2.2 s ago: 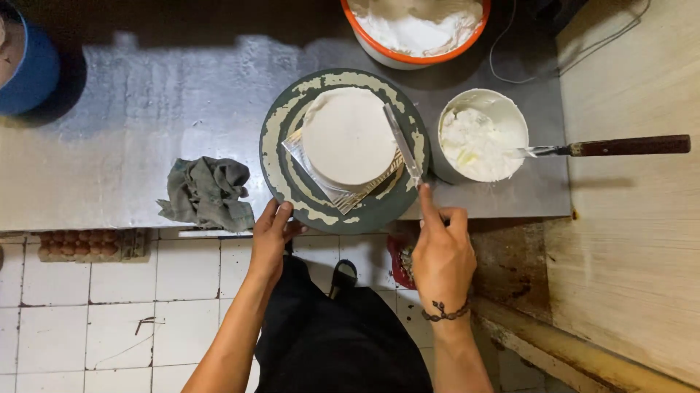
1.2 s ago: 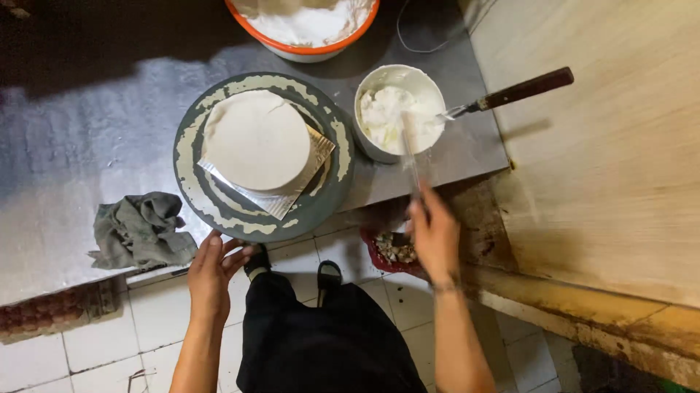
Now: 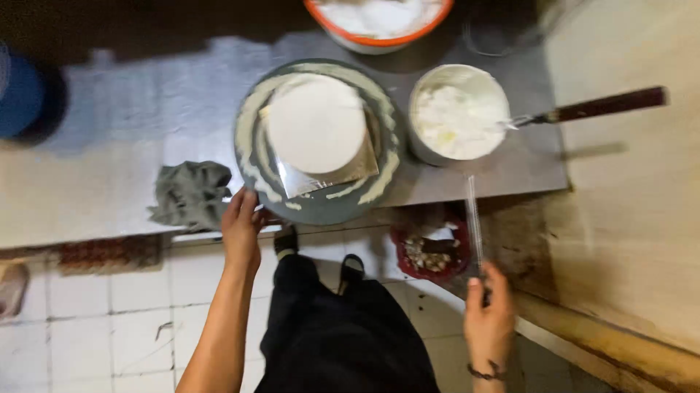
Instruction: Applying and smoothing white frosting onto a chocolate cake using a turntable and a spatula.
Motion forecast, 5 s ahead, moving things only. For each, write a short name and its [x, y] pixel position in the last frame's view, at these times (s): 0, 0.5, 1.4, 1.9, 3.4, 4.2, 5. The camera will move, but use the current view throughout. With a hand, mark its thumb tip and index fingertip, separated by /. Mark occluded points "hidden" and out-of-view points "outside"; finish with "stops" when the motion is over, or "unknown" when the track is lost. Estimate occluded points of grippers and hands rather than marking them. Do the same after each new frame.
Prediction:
black-handled metal icing spatula: [477, 242] [393, 160] [356, 158] [435, 164] [359, 155] [308, 201] [485, 233]
left hand: [252, 195]/[257, 189] [262, 205]/[264, 195] [271, 211]/[275, 201] [266, 214]/[274, 208] [260, 202]/[257, 187] [260, 203]/[259, 188] [242, 194]/[245, 182]
right hand: [475, 278]/[483, 263] [413, 213]/[410, 175] [383, 212]/[376, 173] [435, 212]/[439, 178] [384, 213]/[381, 175] [360, 250]/[350, 213] [485, 295]/[489, 261]

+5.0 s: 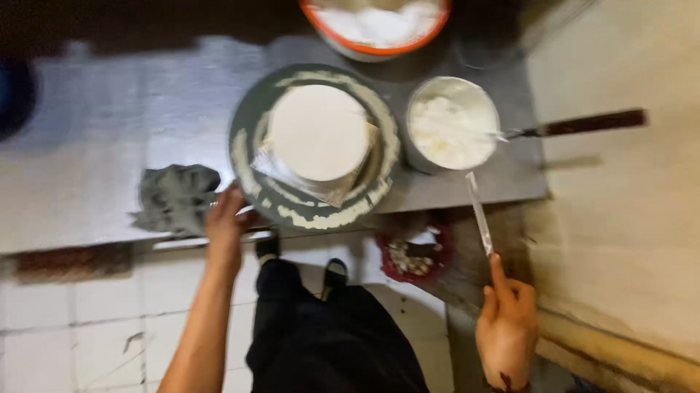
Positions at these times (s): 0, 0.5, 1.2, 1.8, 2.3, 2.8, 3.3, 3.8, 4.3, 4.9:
black-handled metal icing spatula: [487, 240] [381, 176] [297, 227] [459, 191] [452, 253] [407, 251] [384, 189] stops
grey cloth: [175, 200] [175, 200] [175, 200] [175, 200] [175, 200] [176, 204] [256, 248] [296, 270] [312, 271] [349, 222]
left hand: [241, 196]/[242, 185] [257, 208]/[263, 198] [255, 211]/[261, 198] [253, 232]/[266, 226] [226, 233]/[245, 226] [220, 228]/[210, 218] [266, 267]/[270, 271] [249, 246]/[269, 246] [252, 233]/[237, 215] [265, 200]/[254, 191]
right hand: [483, 300]/[487, 267] [400, 225]/[401, 186] [360, 257]/[350, 220] [452, 225]/[466, 202] [457, 281]/[463, 249] [410, 262]/[417, 242] [371, 245]/[367, 224] [343, 284]/[338, 272] [349, 282]/[346, 277] [351, 203]/[354, 189]

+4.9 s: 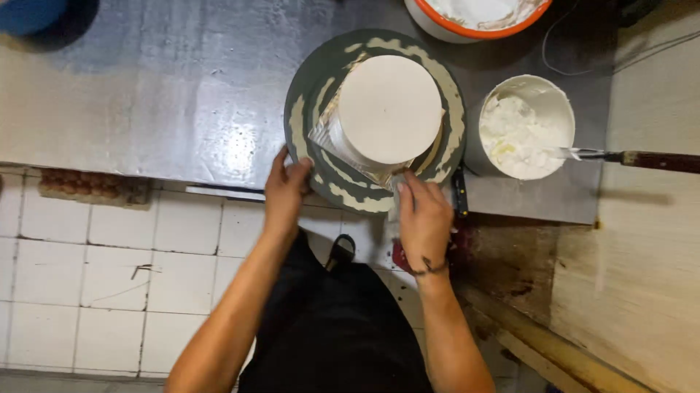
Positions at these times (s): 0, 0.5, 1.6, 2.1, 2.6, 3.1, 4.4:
white frosted cake on foil board: [388, 111] [381, 108] [381, 112] [377, 112] [385, 116] [380, 116] [402, 104]
grey cloth: [396, 207] [379, 187] [355, 185] [381, 182] [359, 188] [382, 184] [211, 160]
left hand: [309, 162]/[296, 147] [319, 165]/[308, 152] [338, 183]/[328, 173] [306, 165]/[302, 153] [343, 192]/[334, 180] [314, 171]/[312, 164] [330, 80]/[326, 68]
right hand: [403, 187]/[409, 173] [382, 198]/[385, 167] [357, 209]/[362, 173] [379, 202]/[388, 166] [360, 207]/[365, 173] [377, 206]/[388, 171] [443, 153]/[454, 154]

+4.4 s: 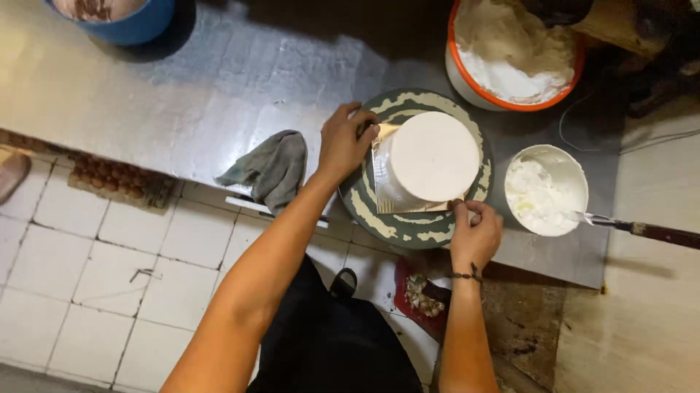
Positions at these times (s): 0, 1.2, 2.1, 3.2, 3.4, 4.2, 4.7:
white frosted cake on foil board: [431, 158] [372, 290] [362, 286] [346, 282] [341, 280] [356, 235] [382, 219]
left hand: [373, 130]/[371, 119] [318, 258]/[348, 257] [306, 262]/[338, 258] [294, 264]/[323, 258] [292, 262]/[320, 253] [274, 229]/[317, 214] [277, 213]/[333, 199]
right hand: [458, 206]/[468, 209] [420, 316]/[423, 285] [414, 304]/[413, 274] [403, 296]/[403, 267] [400, 295]/[401, 266] [401, 270]/[398, 235] [420, 260]/[414, 232]

